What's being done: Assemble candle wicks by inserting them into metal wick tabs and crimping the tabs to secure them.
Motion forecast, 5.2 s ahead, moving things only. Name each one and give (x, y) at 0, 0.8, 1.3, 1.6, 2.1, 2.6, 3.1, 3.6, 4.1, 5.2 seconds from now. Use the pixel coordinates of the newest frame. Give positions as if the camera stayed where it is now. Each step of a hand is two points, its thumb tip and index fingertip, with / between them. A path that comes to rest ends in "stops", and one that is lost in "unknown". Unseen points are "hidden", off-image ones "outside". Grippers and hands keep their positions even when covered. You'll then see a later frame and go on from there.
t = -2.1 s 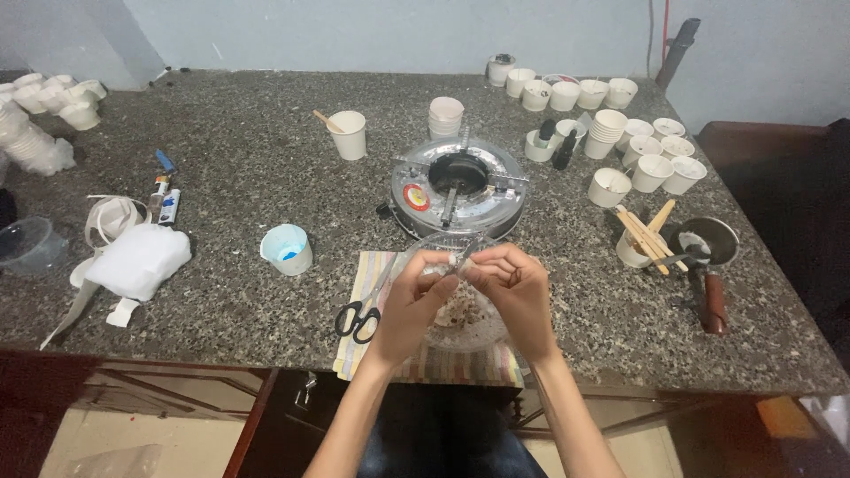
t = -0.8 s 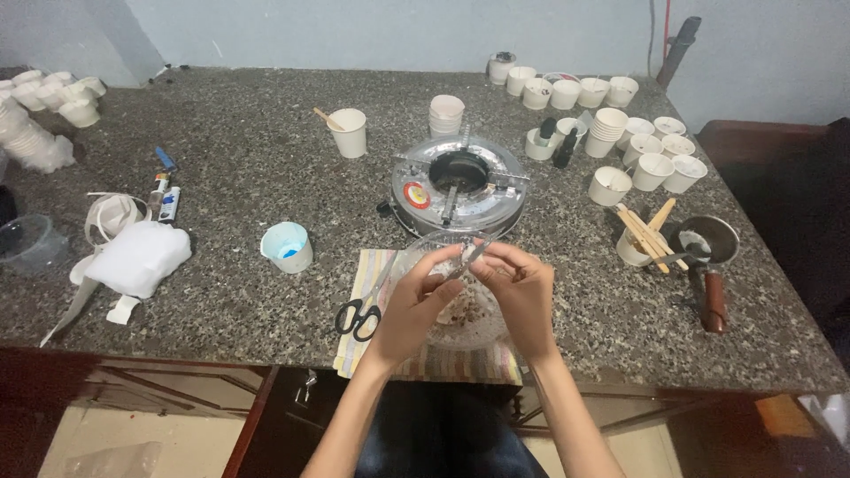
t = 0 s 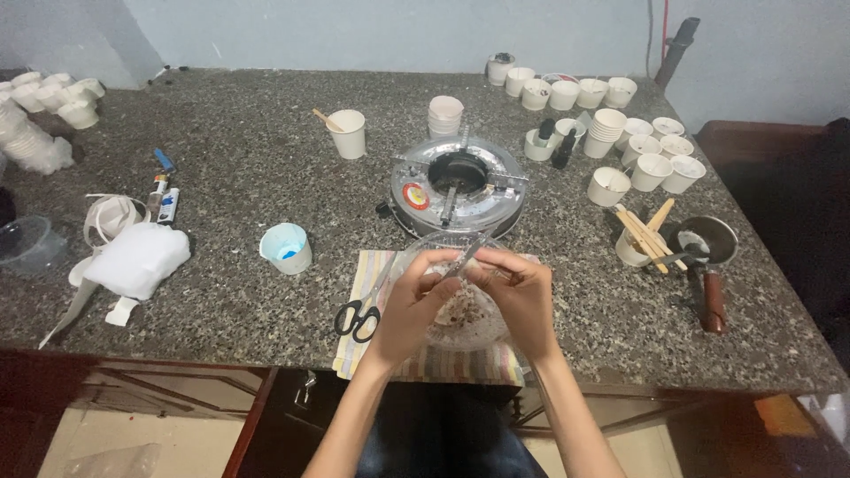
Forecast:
left hand: (462, 276)/(465, 259) (461, 286)/(461, 251) (459, 280)/(461, 251) (457, 276)/(459, 246) (462, 277)/(467, 243) (462, 277)/(466, 242) (462, 273)/(467, 247) (450, 274)/(455, 258) (458, 284)/(461, 252) (459, 280)/(462, 258)
right hand: (466, 270)/(472, 249) (475, 256)/(476, 235) (477, 256)/(473, 240) (460, 260)/(460, 245) (469, 257)/(462, 249) (472, 254)/(465, 248) (465, 263)/(462, 251) (461, 267)/(461, 250) (476, 257)/(469, 251) (464, 264)/(461, 253)

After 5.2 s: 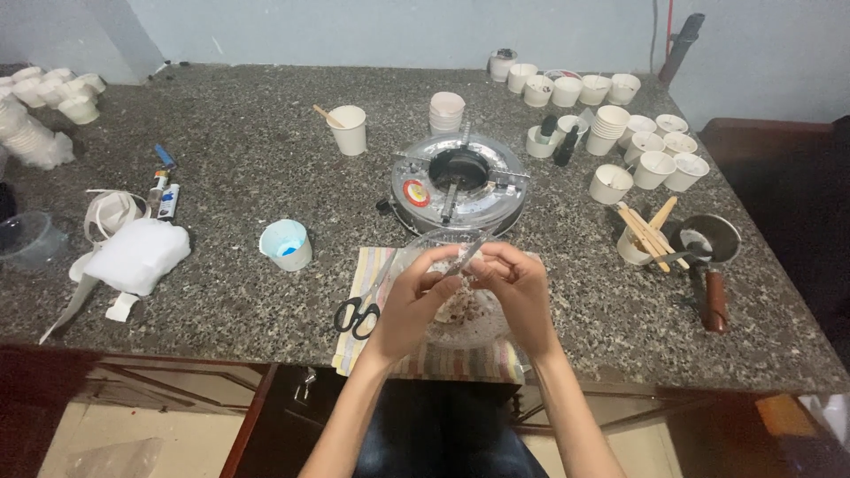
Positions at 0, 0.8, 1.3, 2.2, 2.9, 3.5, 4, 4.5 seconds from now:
left hand: (462, 276)/(465, 255) (456, 272)/(462, 249) (464, 274)/(466, 241) (460, 274)/(463, 254) (455, 270)/(452, 267) (465, 274)/(467, 239) (458, 272)/(460, 250) (458, 276)/(460, 249)
right hand: (467, 261)/(464, 249) (474, 253)/(471, 240) (483, 251)/(477, 245) (471, 257)/(466, 246) (458, 272)/(458, 256) (479, 249)/(473, 241) stops

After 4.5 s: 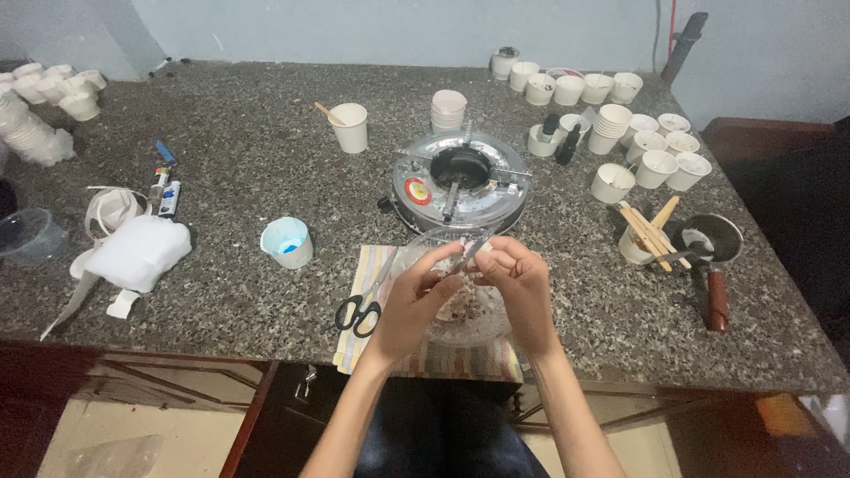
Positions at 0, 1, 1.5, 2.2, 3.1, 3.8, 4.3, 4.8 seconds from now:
yellow-handled utility knife: (456, 268) (454, 261) (452, 282) (447, 304) (453, 303) (464, 274) stops
small white wax piece: (481, 250) (488, 246) (499, 243) (503, 239) (500, 236) (492, 250) stops
left hand: (459, 275)/(461, 248) (456, 259)/(463, 252) (448, 257)/(450, 239) (484, 266)/(473, 237) (482, 278)/(461, 266) (466, 274)/(475, 255) stops
right hand: (477, 252)/(470, 246) (484, 248)/(481, 238) (501, 236)/(496, 235) (500, 234)/(498, 238) (494, 233)/(497, 234) (492, 254)/(488, 238) (481, 257)/(485, 241) (497, 244)/(489, 242)

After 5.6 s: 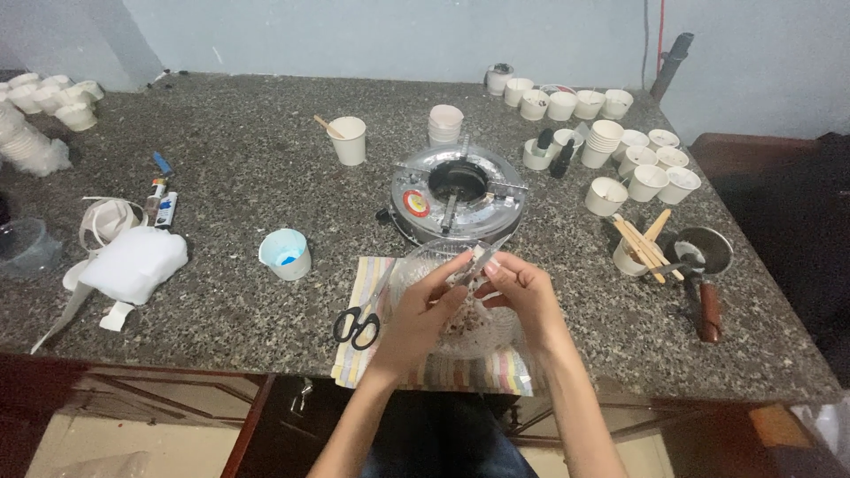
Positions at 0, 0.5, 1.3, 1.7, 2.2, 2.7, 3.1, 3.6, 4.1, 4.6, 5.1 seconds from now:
right hand: (484, 264)/(474, 253) (488, 266)/(474, 257) (480, 268)/(469, 256) (485, 264)/(472, 256) (487, 263)/(475, 252) (478, 275)/(472, 259) (483, 264)/(471, 253) (486, 263)/(473, 255) (481, 266)/(472, 253) (472, 276)/(467, 260) (482, 263)/(472, 247)

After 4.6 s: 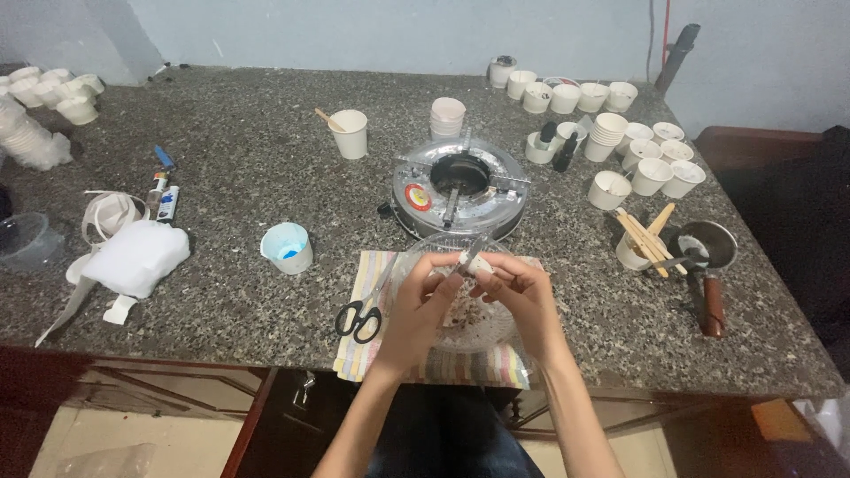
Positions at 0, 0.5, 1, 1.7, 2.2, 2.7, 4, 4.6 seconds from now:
small white wax piece: (478, 264) (480, 253) (481, 251) (480, 257) (479, 265) (488, 249) (486, 255) (487, 257)
left hand: (457, 272)/(464, 262) (463, 276)/(466, 254) (463, 270)/(468, 242) (462, 274)/(471, 253) (458, 273)/(467, 261) (463, 279)/(472, 259) stops
right hand: (473, 272)/(468, 256) (483, 259)/(473, 243) (485, 258)/(474, 245) (483, 267)/(474, 249) (472, 277)/(471, 257) (482, 260)/(480, 239) (489, 258)/(477, 251) (492, 258)/(478, 253)

